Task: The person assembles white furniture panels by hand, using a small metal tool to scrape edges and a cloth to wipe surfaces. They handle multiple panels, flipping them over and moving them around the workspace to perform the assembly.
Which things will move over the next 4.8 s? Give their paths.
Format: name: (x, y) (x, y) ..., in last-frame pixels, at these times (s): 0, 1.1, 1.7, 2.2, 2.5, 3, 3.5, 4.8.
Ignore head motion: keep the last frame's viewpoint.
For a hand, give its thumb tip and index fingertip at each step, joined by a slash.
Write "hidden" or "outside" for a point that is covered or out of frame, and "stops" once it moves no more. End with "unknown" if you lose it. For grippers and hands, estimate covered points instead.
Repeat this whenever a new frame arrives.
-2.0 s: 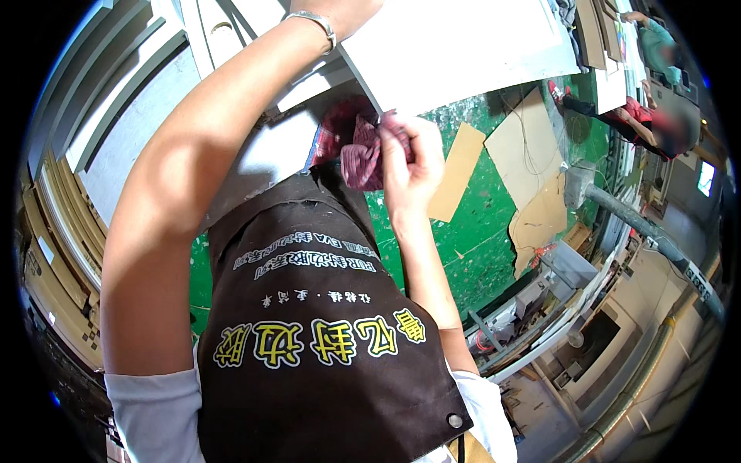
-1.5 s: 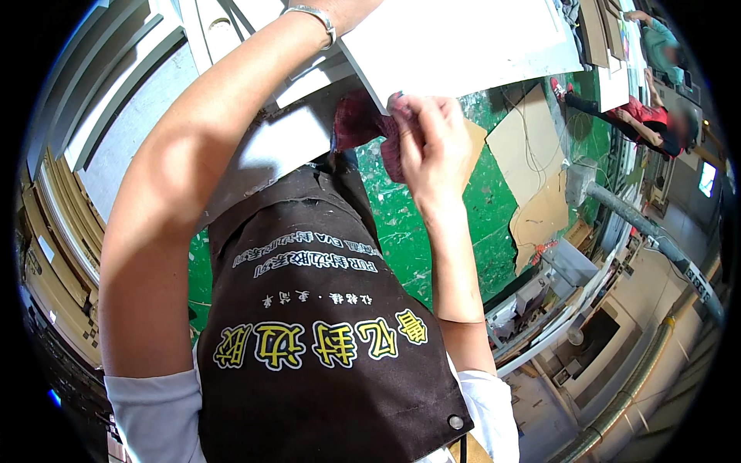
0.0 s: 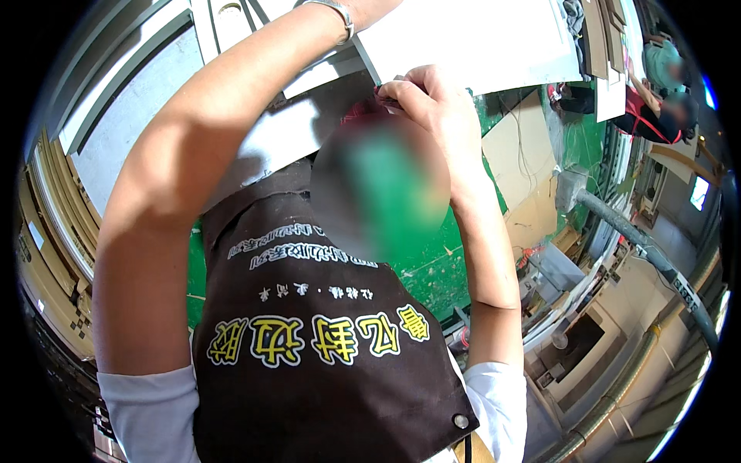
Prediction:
white cabinet door panel: (469, 35) (463, 39) (459, 47) (427, 53) (415, 51) (433, 51) (449, 49) (453, 19)
red and green patterned cloth: (365, 116) (401, 147) (387, 148) (362, 145) (329, 131) stops
right hand: (402, 110)/(396, 97) (421, 124)/(423, 111) (372, 173)/(370, 162) (259, 136)/(270, 101) (238, 141)/(236, 123) (366, 151)/(393, 111) (380, 164)/(392, 151) (338, 205)/(334, 172)

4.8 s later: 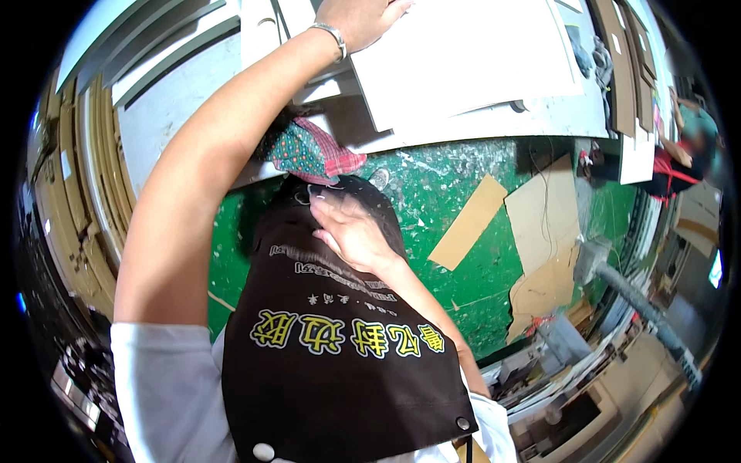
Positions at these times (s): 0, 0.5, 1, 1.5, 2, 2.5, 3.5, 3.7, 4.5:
white cabinet door panel: (463, 52) (451, 44) (425, 3) (425, 3) outside outside outside outside outside
left hand: outside outside (403, 23)/outside (496, 129)/(491, 110) (338, 89)/(307, 56) (326, 88)/(297, 75) (415, 77)/(388, 45) (418, 76)/(395, 42) unknown
right hand: (327, 216)/(330, 185) (363, 134)/(352, 158) (430, 143)/(419, 139) (513, 116)/(503, 116) (529, 78)/(523, 79) (515, 19)/(504, 21) (663, 38)/(647, 33) unknown

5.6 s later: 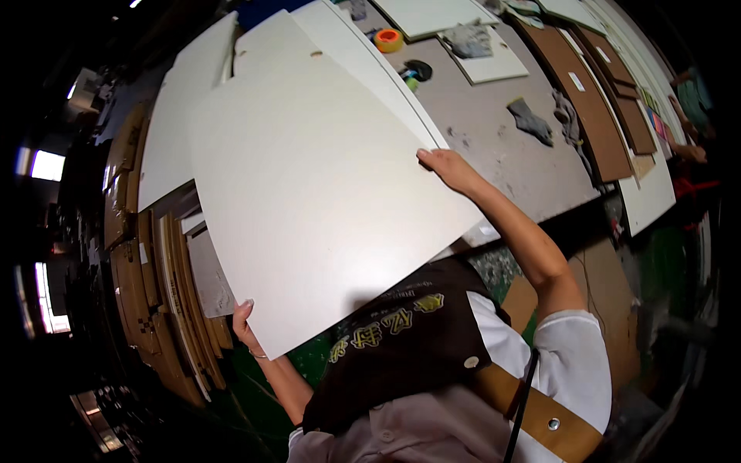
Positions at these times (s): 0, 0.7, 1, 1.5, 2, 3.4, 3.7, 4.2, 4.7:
white cabinet door panel: (324, 191) (337, 174) (327, 162) (326, 155) (347, 165) (315, 173) (314, 139) stops
red and green patterned cloth: (272, 276) (272, 276) (272, 276) (260, 308) (228, 266) stops
small metal scraper blade: hidden hidden hidden hidden hidden hidden (430, 227) (451, 209) (510, 124)
small white cup: (470, 207) (470, 207) (470, 207) (470, 207) (470, 207) (470, 207) (470, 207) (456, 196) (505, 123)
left hand: (244, 298)/(255, 296) (295, 251)/(314, 258) (253, 236)/(254, 231) (237, 312)/(228, 312) (241, 257)/(229, 251) (394, 160)/(377, 124) (395, 157)/(383, 124) (386, 157)/(386, 127) (384, 129)/(373, 102)
right hand: (416, 154)/(423, 171) (467, 135)/(485, 150) (461, 114)/(461, 113) (490, 143)/(486, 150) (473, 172)/(461, 175) (417, 229)/(421, 228) (439, 229)/(437, 228) (455, 215)/(457, 191) (499, 128)/(513, 119)

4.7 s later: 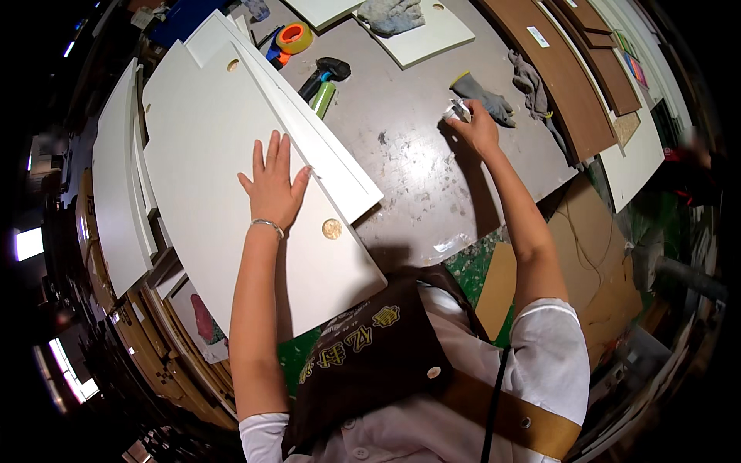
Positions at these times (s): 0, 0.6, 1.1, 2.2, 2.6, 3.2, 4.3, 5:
small metal scraper blade: (461, 110) (450, 91) (306, 151) (242, 26) (248, 51) (261, 105) (524, 108) (502, 106)
small white cup: (453, 113) (436, 82) (424, 79) stops
left hand: (304, 169)/(284, 139) (249, 137)/(224, 126) (226, 186)/(209, 165) (231, 196)/(210, 166) (227, 188)/(209, 165) (224, 186)/(208, 165) (306, 148)/(272, 119) (325, 168)/(295, 132)
right hand: (447, 118)/(464, 103) (437, 94)/(453, 77) (328, 142)/(314, 137) (250, 31)/(237, 27) (245, 34)/(230, 38) (283, 90)/(258, 103) (515, 108)/(520, 101) (503, 116)/(505, 104)

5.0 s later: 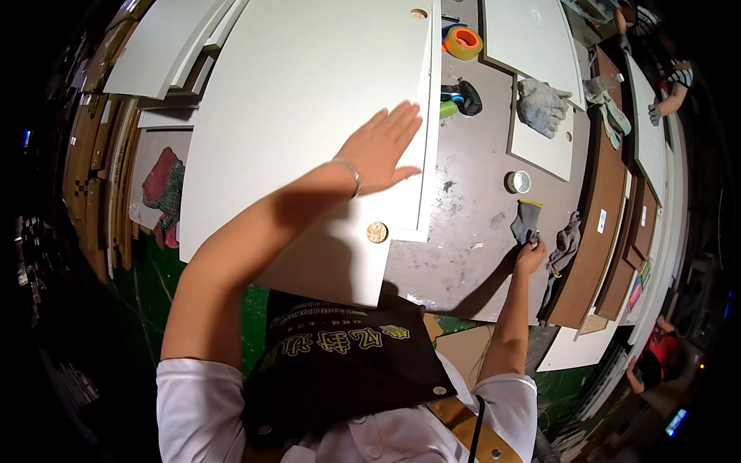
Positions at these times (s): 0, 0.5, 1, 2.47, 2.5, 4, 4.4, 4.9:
white cabinet door panel: (307, 127) (313, 146) (318, 167) (212, 213) (207, 211) (186, 228) stops
small metal scraper blade: (534, 238) (512, 183) (422, 99) (338, 278) (320, 275) (156, 280) (157, 279) (172, 288)
left hand: (409, 177)/(418, 127) (213, 228)/(198, 195) (194, 205)/(189, 193) (203, 195)/(212, 180) (203, 195)/(212, 182) (152, 258)/(149, 251) (156, 254)/(155, 252) (153, 240)/(155, 242)
right hand: (528, 245)/(536, 239) (512, 196)/(518, 184) (440, 108)/(419, 90) (338, 295)/(340, 275) (321, 294)/(321, 272) (148, 262)/(150, 257) (150, 263)/(153, 262) (166, 268)/(171, 261)

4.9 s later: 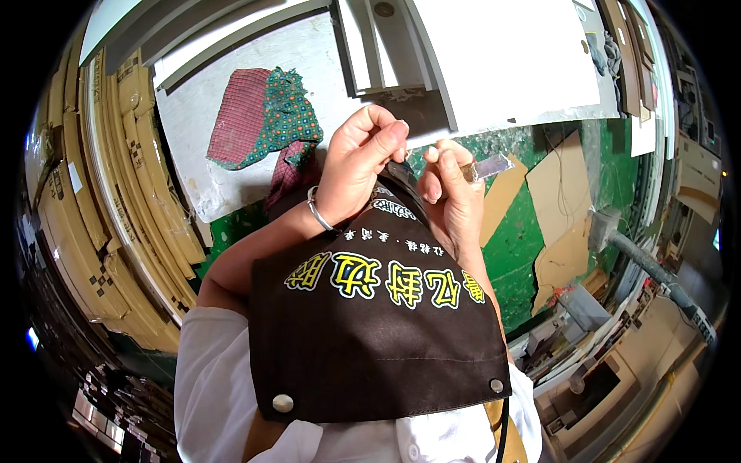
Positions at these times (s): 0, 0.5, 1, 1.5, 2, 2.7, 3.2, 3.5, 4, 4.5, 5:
white cabinet door panel: (509, 52) (509, 52) (538, 22) (528, 23) (546, 43) (547, 28) (516, 25) (529, 31) (528, 50) (534, 84) (527, 32)
small metal scraper blade: (486, 168) (465, 180) hidden hidden hidden hidden hidden (607, 66) (581, 87) (513, 36) outside
left hand: (398, 127)/(397, 133) (314, 108)/(323, 106) (417, 141)/(428, 94) (388, 10)/outside outside (375, 125)/(373, 143) (374, 154)/(384, 171) (384, 147)/(392, 167) (392, 144)/(402, 150) (401, 108)/(445, 129) (406, 133)/(448, 139)
right hand: (448, 155)/(439, 143) (446, 175)/(453, 165) (460, 123)/(463, 118) (481, 186)/(477, 184) (546, 214)/(542, 214) (605, 91)/(604, 102) (612, 70)/(614, 62) (607, 77)/(608, 65) (582, 95)/(585, 78) (472, 194)/(462, 175) outside

